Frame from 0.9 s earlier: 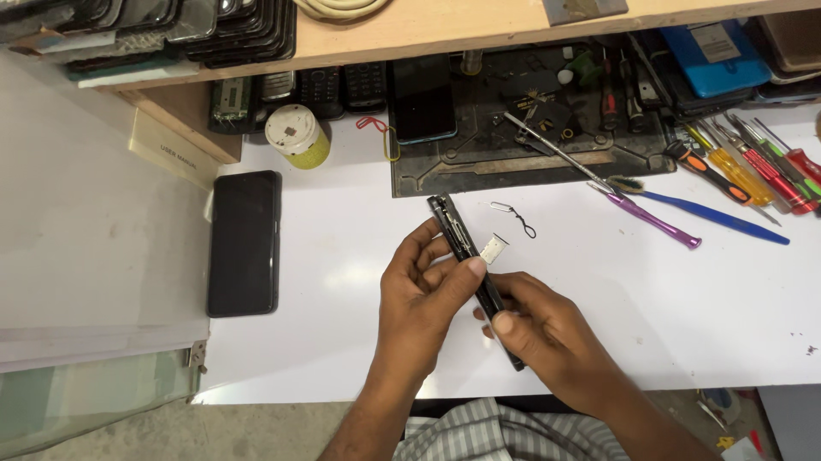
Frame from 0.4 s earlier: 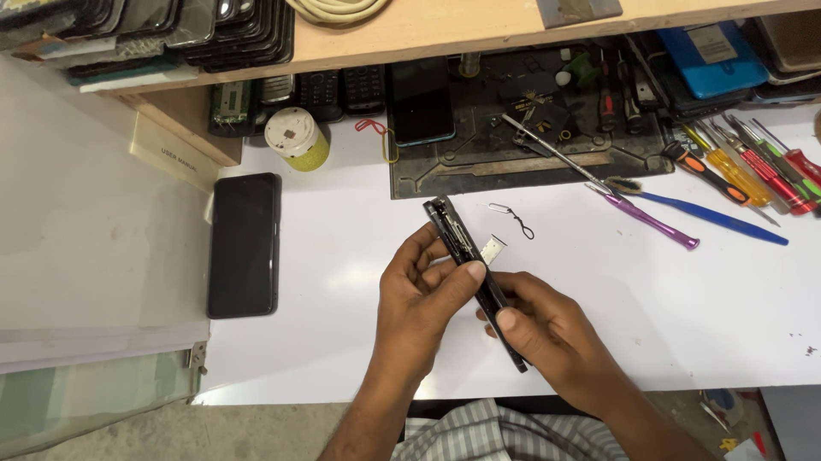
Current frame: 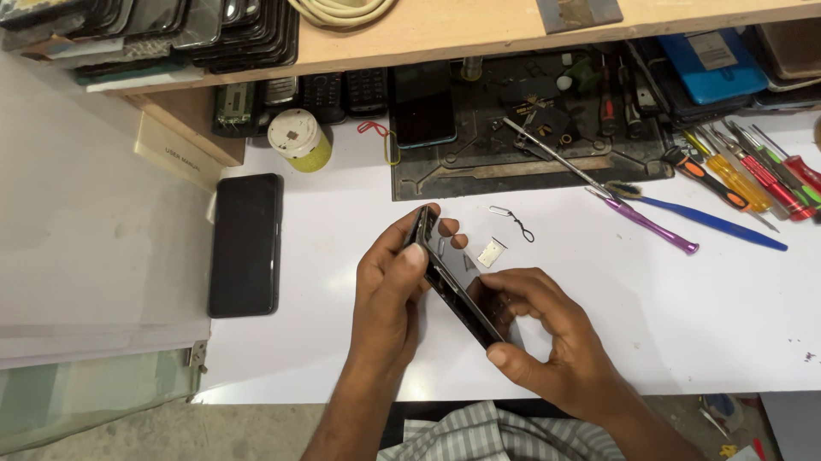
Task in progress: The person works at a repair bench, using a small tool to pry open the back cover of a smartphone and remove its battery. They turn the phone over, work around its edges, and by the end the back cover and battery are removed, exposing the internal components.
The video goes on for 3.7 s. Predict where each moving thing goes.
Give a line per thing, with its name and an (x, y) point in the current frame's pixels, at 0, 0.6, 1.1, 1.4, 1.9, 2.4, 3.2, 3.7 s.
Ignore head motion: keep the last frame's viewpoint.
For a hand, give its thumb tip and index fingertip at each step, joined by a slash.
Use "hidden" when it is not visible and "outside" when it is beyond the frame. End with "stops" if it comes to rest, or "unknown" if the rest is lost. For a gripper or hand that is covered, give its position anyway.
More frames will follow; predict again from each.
smartphone body with exposed internals: (464, 289) (483, 289) (498, 254) (504, 252) (523, 255) (468, 289) (465, 299) (473, 304)
black phone back cover: (455, 297) (473, 296) (447, 299) (434, 294) (387, 296) (353, 273) stops
silver SIM tray: (491, 252) (491, 252) (491, 252) (491, 252) (491, 252) (491, 252) (498, 252) (509, 236)
left hand: (416, 251)/(435, 212) (423, 246)/(437, 216) (410, 223)/(447, 221) (382, 213)/(430, 208) (333, 224)/(363, 214) (351, 223)/(328, 191) (412, 308)/(448, 213) (440, 335)/(458, 233)
right hand: (493, 351)/(484, 280) (526, 320)/(495, 286) (539, 273)/(506, 279) (548, 266)/(509, 276) (561, 265)/(535, 287) (499, 298)/(496, 286) (504, 273)/(507, 234) (531, 231)/(525, 202)

